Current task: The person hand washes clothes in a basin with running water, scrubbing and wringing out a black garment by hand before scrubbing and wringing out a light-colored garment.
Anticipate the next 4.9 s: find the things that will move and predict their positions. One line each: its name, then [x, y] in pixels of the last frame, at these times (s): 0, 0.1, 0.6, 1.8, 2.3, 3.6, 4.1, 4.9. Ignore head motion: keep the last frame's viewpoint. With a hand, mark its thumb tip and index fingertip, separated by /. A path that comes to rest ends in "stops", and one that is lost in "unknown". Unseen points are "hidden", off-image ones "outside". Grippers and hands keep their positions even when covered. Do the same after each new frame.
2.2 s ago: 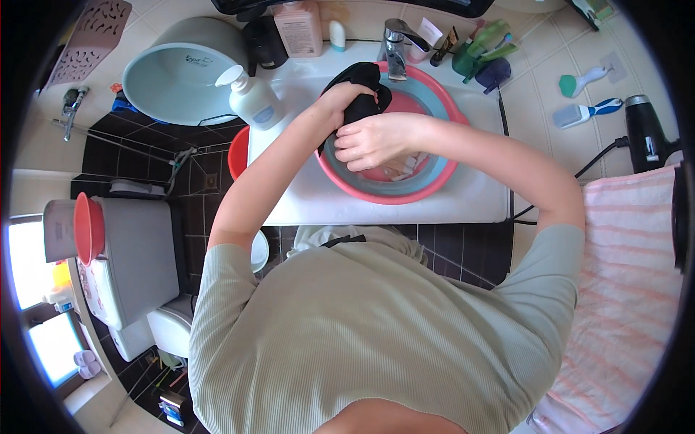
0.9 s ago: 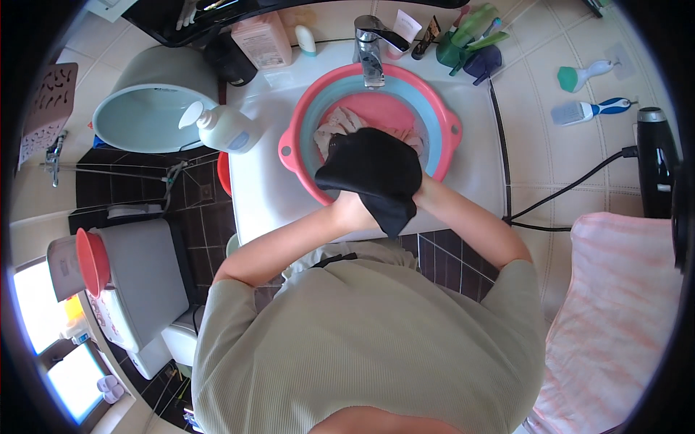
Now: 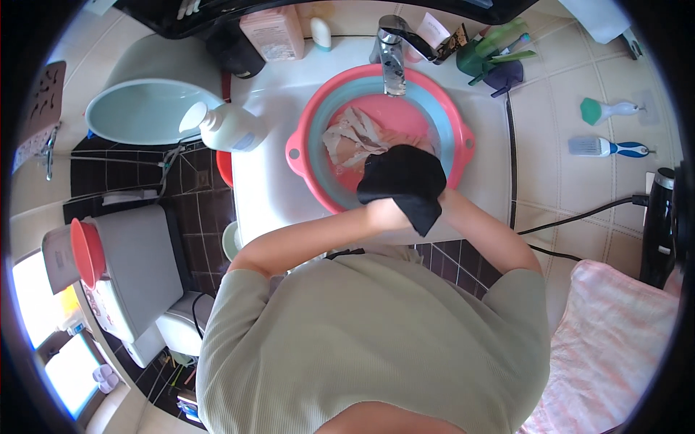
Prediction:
black garment: [404, 182] [401, 175] [387, 162] [364, 180] [357, 185] [382, 153] [363, 141] [431, 264]
left hand: [427, 208]/[427, 203] [425, 197]/[428, 186] [384, 140]/[387, 139] [383, 192]/[381, 166] [372, 190]/[380, 169] [340, 136]/[400, 149] [396, 154]/[393, 131] [418, 244]/[429, 238]
right hand: [399, 158]/[385, 162] [411, 157]/[399, 159] [429, 175]/[427, 154] [374, 127]/[376, 118] [398, 198]/[377, 121] [378, 186]/[394, 186] [434, 152]/[424, 161] [375, 188]/[396, 194]

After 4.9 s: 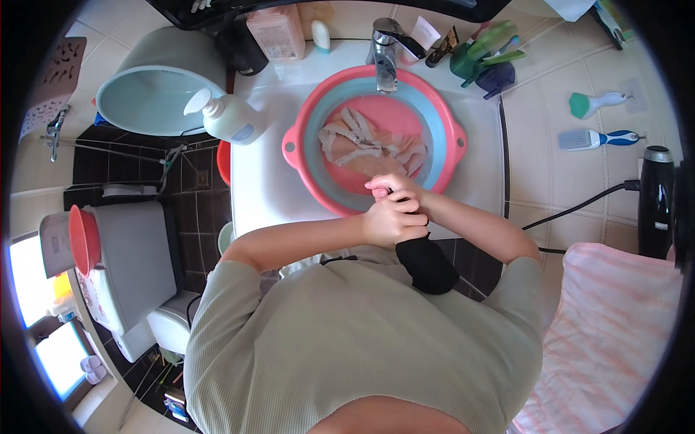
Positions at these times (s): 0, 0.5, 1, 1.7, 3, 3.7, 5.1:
black garment: [421, 258] [404, 204] [281, 177] [253, 191] [246, 192] stops
light peach garment: [371, 146] [371, 146] [371, 146] [371, 146] [373, 151] [374, 170] [382, 153]
left hand: [408, 237]/[419, 231] [399, 209]/[398, 185] [294, 179]/[287, 168] [254, 178]/[226, 170] [364, 166]/[369, 153] [364, 131]/[365, 139] [366, 145]/[347, 128]
right hand: [366, 183]/[387, 189] [379, 171]/[370, 175] [310, 184]/[307, 162] [271, 202]/[269, 179] [382, 176]/[388, 161] [383, 153]/[381, 147] [402, 139]/[407, 130]

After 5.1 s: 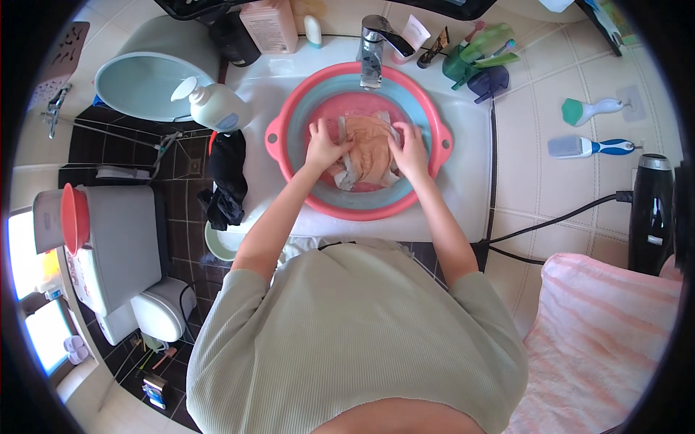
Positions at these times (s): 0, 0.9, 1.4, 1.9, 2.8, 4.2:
light peach garment: [366, 150] [360, 165] [358, 172] [363, 157] [362, 161] [361, 145]
left hand: [351, 141]/[334, 123] [349, 149]/[340, 140] [358, 127]/[369, 138] [347, 140]/[332, 132] [339, 146]/[336, 142] [363, 149]/[361, 140]
right hand: [388, 137]/[394, 129] [369, 149]/[381, 142] [363, 131]/[370, 133] [384, 146]/[391, 135] [379, 159]/[382, 144] [371, 126]/[372, 126]

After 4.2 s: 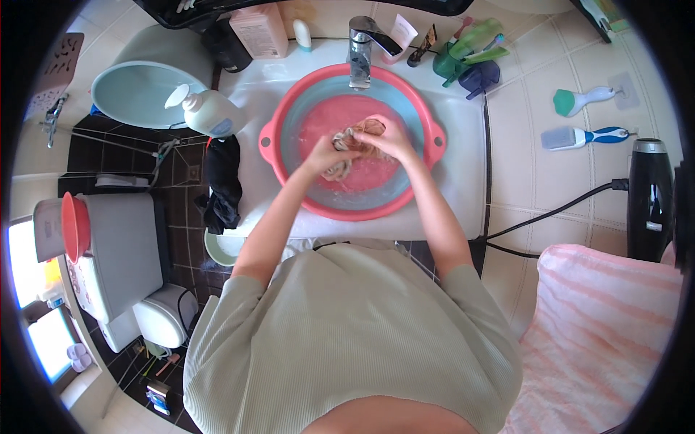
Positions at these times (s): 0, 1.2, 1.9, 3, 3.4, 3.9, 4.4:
light peach garment: [353, 146] [356, 150] [363, 165] [355, 147] [362, 139] [355, 171] [355, 170]
left hand: [356, 151]/[353, 142] [310, 140]/[310, 132] [291, 157]/[307, 149] [327, 170]/[327, 162] [310, 134]/[317, 123] [325, 167]/[326, 142] [339, 181]/[344, 158]
right hand: [363, 127]/[364, 127] [412, 139]/[406, 129] [406, 158]/[403, 150] [394, 156]/[390, 150] [418, 138]/[418, 130] [390, 168]/[388, 152] [376, 176]/[371, 155]

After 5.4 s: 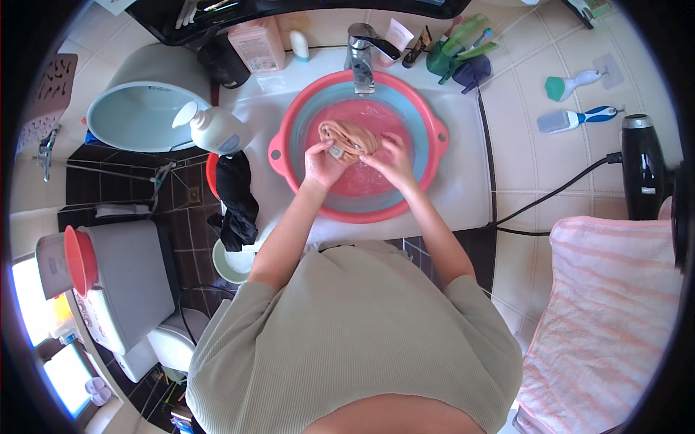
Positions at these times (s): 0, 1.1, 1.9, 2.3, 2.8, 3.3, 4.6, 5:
light peach garment: [347, 140] [363, 152] [344, 187] [355, 179] [369, 169] [381, 161] [374, 150] [370, 151]
left hand: [332, 140]/[345, 126] [372, 155]/[372, 150] [350, 143]/[358, 143] [377, 157]/[380, 154] [385, 207]/[387, 201] [381, 199]/[387, 196] [371, 172]/[349, 119] [366, 169]/[339, 125]
right hand: [366, 155]/[375, 143] [385, 111]/[379, 136] [325, 192]/[335, 187] [388, 131]/[385, 145] [351, 148]/[369, 155] [367, 134]/[382, 147] [379, 125]/[374, 105] [362, 151]/[356, 137]

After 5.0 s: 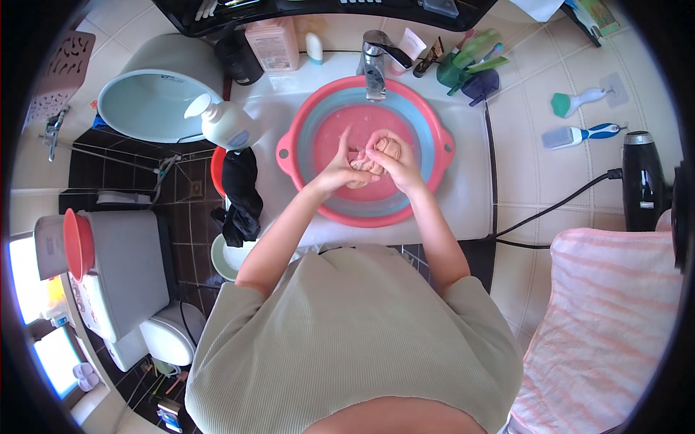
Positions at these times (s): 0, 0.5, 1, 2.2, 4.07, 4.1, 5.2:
light peach garment: [377, 156] [359, 163] hidden [395, 174] [349, 187] [348, 187] [383, 183]
left hand: [371, 174]/[348, 130] [366, 143]/[369, 137] [388, 179]/[392, 179] [396, 209]/[402, 206] [367, 169]/[367, 175] [366, 171]/[364, 171] [387, 228]/[387, 222]
right hand: [369, 156]/[365, 142] [338, 202]/[349, 191] [397, 130]/[394, 149] [387, 149]/[395, 163] [332, 251]/[343, 236] [331, 249]/[342, 234] [353, 147]/[382, 162]

